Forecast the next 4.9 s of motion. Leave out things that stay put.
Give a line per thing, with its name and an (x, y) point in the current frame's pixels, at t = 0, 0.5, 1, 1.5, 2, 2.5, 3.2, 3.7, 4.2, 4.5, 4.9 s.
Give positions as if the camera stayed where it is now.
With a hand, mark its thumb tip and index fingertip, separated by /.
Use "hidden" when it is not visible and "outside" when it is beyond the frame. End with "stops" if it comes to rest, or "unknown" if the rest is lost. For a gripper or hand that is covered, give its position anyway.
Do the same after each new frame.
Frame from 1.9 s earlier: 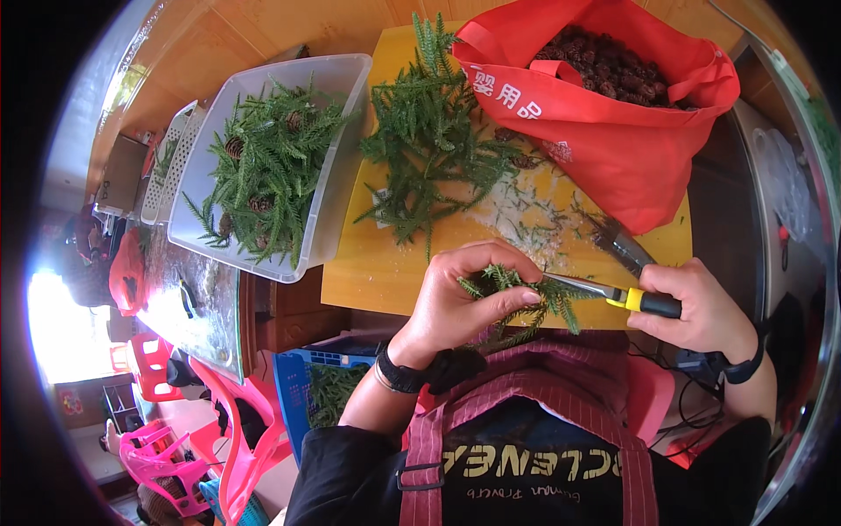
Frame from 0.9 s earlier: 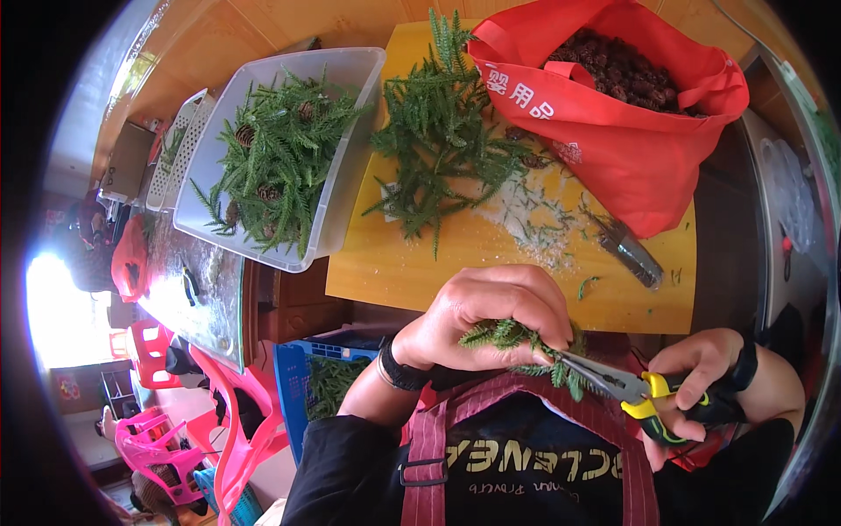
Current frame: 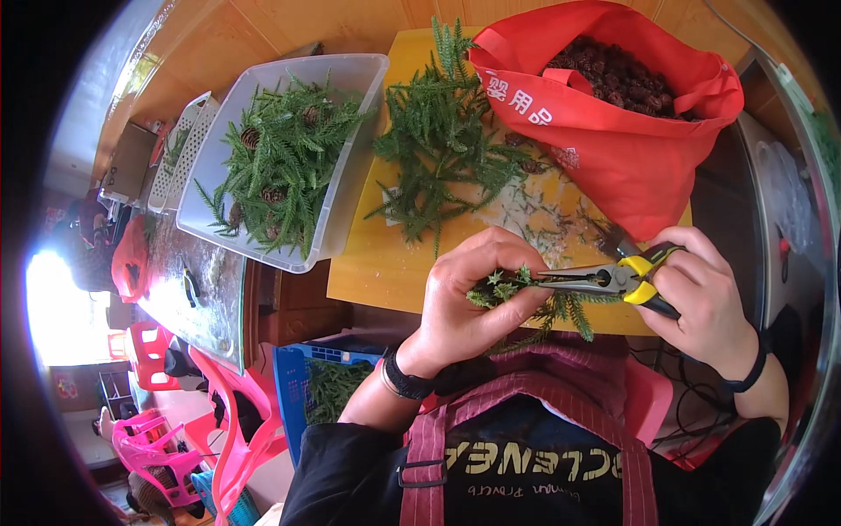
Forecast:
yellow and black needle-nose pliers: (623, 280) (627, 286) (627, 290) (636, 280) (628, 277) (631, 289) (630, 291) (629, 289) (644, 285) (648, 265) (633, 225)
green fir sprig with pine cone: (539, 297) (544, 302) (547, 304) (549, 321) (547, 323) (548, 323) (552, 313) (549, 314) (561, 286) (579, 281) (577, 258)
left hand: (539, 290)/(533, 276) (541, 294)/(539, 280) (541, 295)/(542, 283) (553, 319)/(548, 287) (551, 321)/(547, 294) (550, 316)/(545, 292) (556, 317)/(545, 286) (533, 302)/(537, 287) (546, 305)/(546, 295) (564, 351)/(588, 302) (552, 312)/(574, 274)
right hand: (643, 305)/(666, 291) (649, 308)/(669, 293) (648, 315)/(669, 301) (644, 306)/(672, 284) (642, 301)/(664, 275) (642, 314)/(670, 290) (635, 327)/(660, 299) (636, 327)/(656, 300) (607, 329)/(619, 315) (599, 313)/(607, 291) (597, 273)/(606, 253)

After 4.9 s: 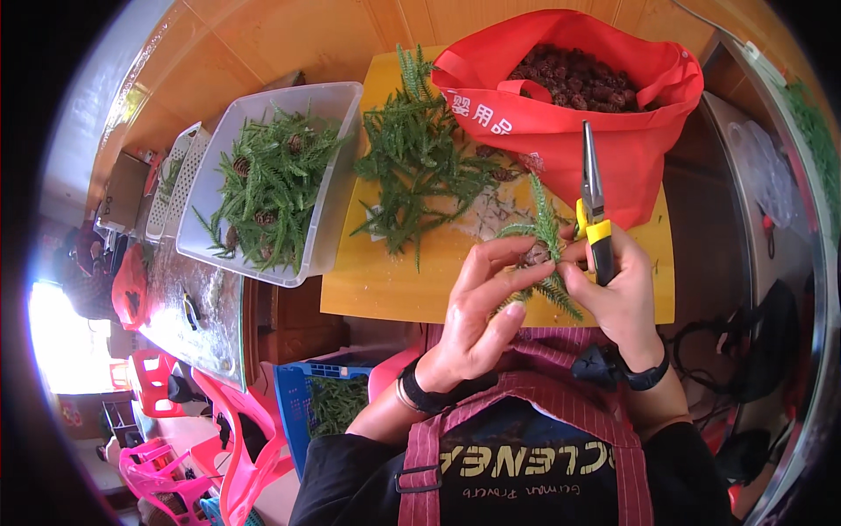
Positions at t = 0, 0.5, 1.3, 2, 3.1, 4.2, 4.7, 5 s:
yellow and black needle-nose pliers: (595, 217) (551, 196) (571, 209) (554, 216) (549, 242) (563, 214) (580, 248) (608, 237)
green fir sprig with pine cone: (543, 252) (526, 250) (532, 253) (536, 259) (532, 227) (509, 260) (366, 216) (208, 186)
left hand: (520, 304)/(541, 268) (524, 270)/(526, 220) (532, 268)/(524, 240) (536, 265)/(529, 240) (530, 272)/(510, 256) (500, 270)/(487, 249) (324, 208)/(318, 176) (182, 169)/(188, 161)
right hand: (564, 265)/(571, 246) (558, 256)/(565, 242) (552, 262)/(571, 246) (561, 273)/(569, 256) (564, 302)/(579, 277) (565, 275)/(579, 264) (599, 287)/(605, 268) (623, 274)/(629, 260)

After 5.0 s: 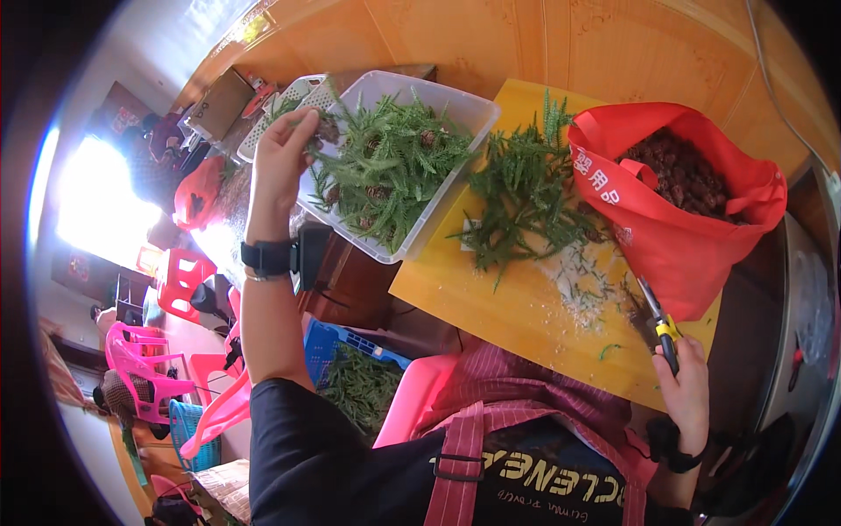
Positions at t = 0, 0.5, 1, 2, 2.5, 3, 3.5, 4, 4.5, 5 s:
yellow and black needle-nose pliers: (662, 323) (689, 328) (689, 336) (703, 341) stops
small brown pine cone: (600, 234) (600, 234) (600, 234) (600, 234) (600, 234) (600, 234) (600, 234) (596, 241) (593, 248) (611, 293)
thin metal wire: hidden hidden hidden hidden hidden hidden hidden (638, 293) (660, 302) (618, 310)
green fir sprig: hidden hidden (568, 223) (571, 233) (572, 252) (538, 231) (538, 235) (547, 238) (559, 243) (574, 250)
left hand: (312, 116)/(319, 111) (321, 82)/(322, 85) (564, 283)/(578, 255) (553, 243)/(559, 221) (552, 256)/(554, 224) (527, 239)/(528, 219) (534, 245)/(530, 220) (581, 246)/(589, 235) (590, 253)/(595, 229) (597, 304)/(593, 283)
right hand: (661, 359)/(670, 348) (684, 362)/(694, 353) (686, 371)/(698, 362) (639, 300)/(645, 296) (623, 287)/(629, 285) (632, 274)/(636, 271) (658, 273)/(655, 267) (655, 305)/(651, 301) (662, 314)/(664, 311) (622, 317)/(637, 318)

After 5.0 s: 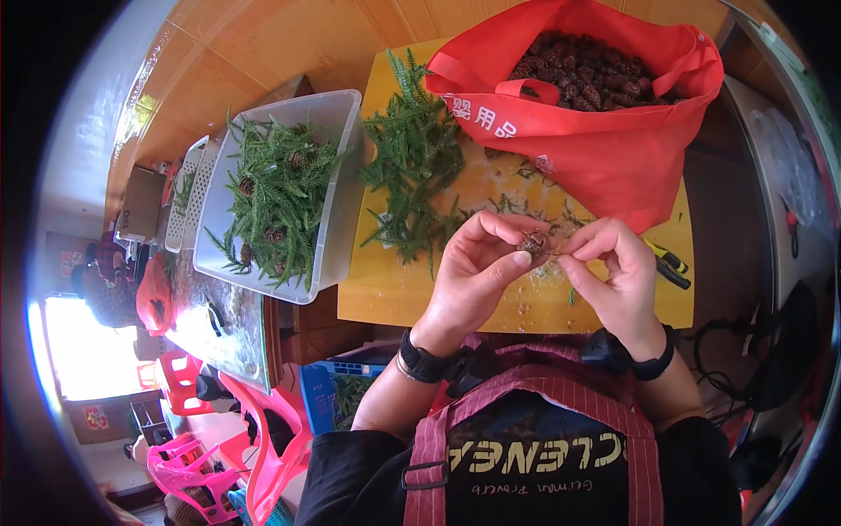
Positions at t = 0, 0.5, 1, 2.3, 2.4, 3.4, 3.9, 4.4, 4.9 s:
small brown pine cone: (534, 246) (528, 249) (536, 255) (539, 287) (539, 287) (531, 275) (537, 287) (540, 292) (542, 296)
thin metal wire: (557, 255) (548, 254) (554, 255) hidden hidden (557, 270) (573, 266) (571, 277) (559, 285)
left hand: (526, 260)/(514, 237) (536, 276)/(522, 225) (539, 281)/(525, 235) (531, 270)/(538, 269) (532, 271)/(538, 269) (523, 276)/(529, 259) (529, 289)/(536, 272) (529, 293)/(541, 275) (538, 300)/(542, 277)
right hand: (566, 261)/(582, 257) (566, 261)/(563, 253) (565, 259)/(569, 251) (569, 286)/(523, 249) (570, 285)/(526, 249) (560, 276)/(563, 263) (556, 289)/(543, 264) (565, 297)/(560, 275) (555, 299)/(566, 287)

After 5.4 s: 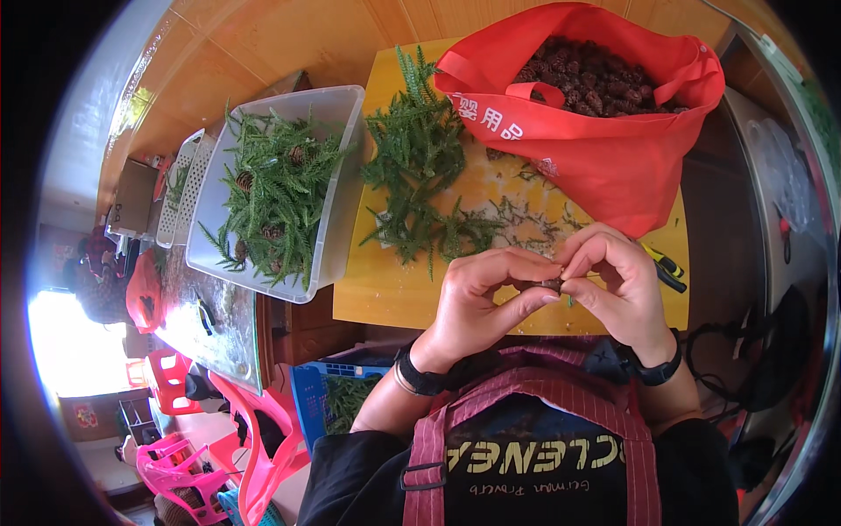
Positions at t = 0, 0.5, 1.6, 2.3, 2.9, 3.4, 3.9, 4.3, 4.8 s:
yellow and black needle-nose pliers: (658, 262) (658, 262) (641, 254) (667, 257) (604, 284) stops
small brown pine cone: (548, 285) (548, 282) (530, 269) (522, 259) (529, 266) (532, 270) (537, 254) (539, 259) (542, 260)
thin metal wire: (568, 277) (577, 273) (560, 262) (546, 242) (531, 240) (537, 245) hidden hidden hidden
left hand: (550, 299)/(550, 270) (553, 295)/(551, 271) (528, 270)/(527, 255) (505, 249)/(513, 237) (514, 262)/(520, 247) (522, 266)/(525, 249) (534, 261)/(528, 255) (532, 257)/(538, 246) (534, 260)/(535, 241)
right hand: (562, 292)/(573, 281) (568, 281)/(577, 272) (629, 268)/(639, 225) (680, 278)/(693, 270) (617, 315)/(630, 301) (615, 310)/(630, 299) (609, 307)/(623, 305) (606, 305)/(611, 301) (604, 308)/(622, 308)

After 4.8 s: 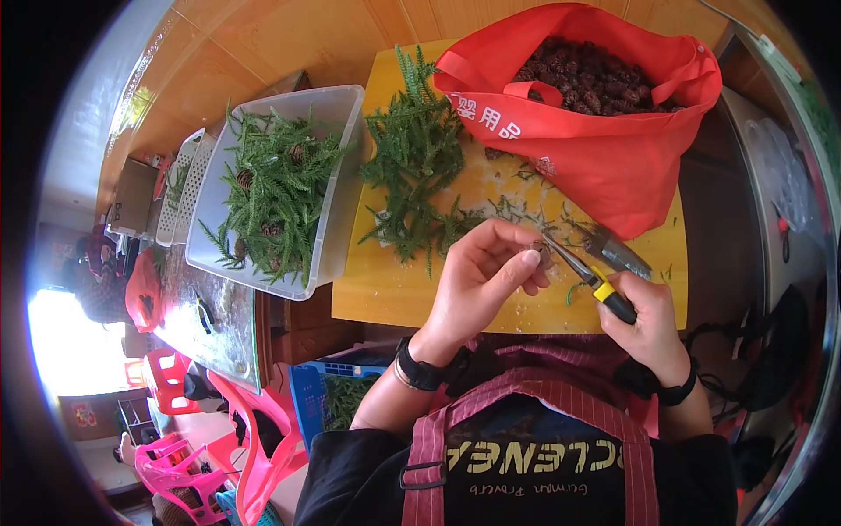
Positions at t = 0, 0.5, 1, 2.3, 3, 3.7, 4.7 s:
yellow and black needle-nose pliers: (599, 283) (597, 283) (603, 282) (630, 248) stops
small brown pine cone: (540, 256) (530, 255) (513, 235) (567, 268) (559, 273) (548, 293) (614, 288)
green fir sprig: (457, 224) (457, 224) (457, 224) (458, 229) (504, 244) (542, 242) (565, 302)
left hand: (532, 256)/(533, 238) (537, 264)/(531, 250) (524, 252)/(507, 228) (478, 269)/(470, 243) (477, 249)/(483, 224) (523, 280)/(527, 254) (555, 306)/(558, 277)
right hand: (602, 306)/(620, 305) (601, 304)/(621, 304) (606, 316)/(610, 303) (576, 266)/(568, 253) (568, 275)/(556, 258) (545, 306)/(544, 281) (617, 268)/(599, 289)

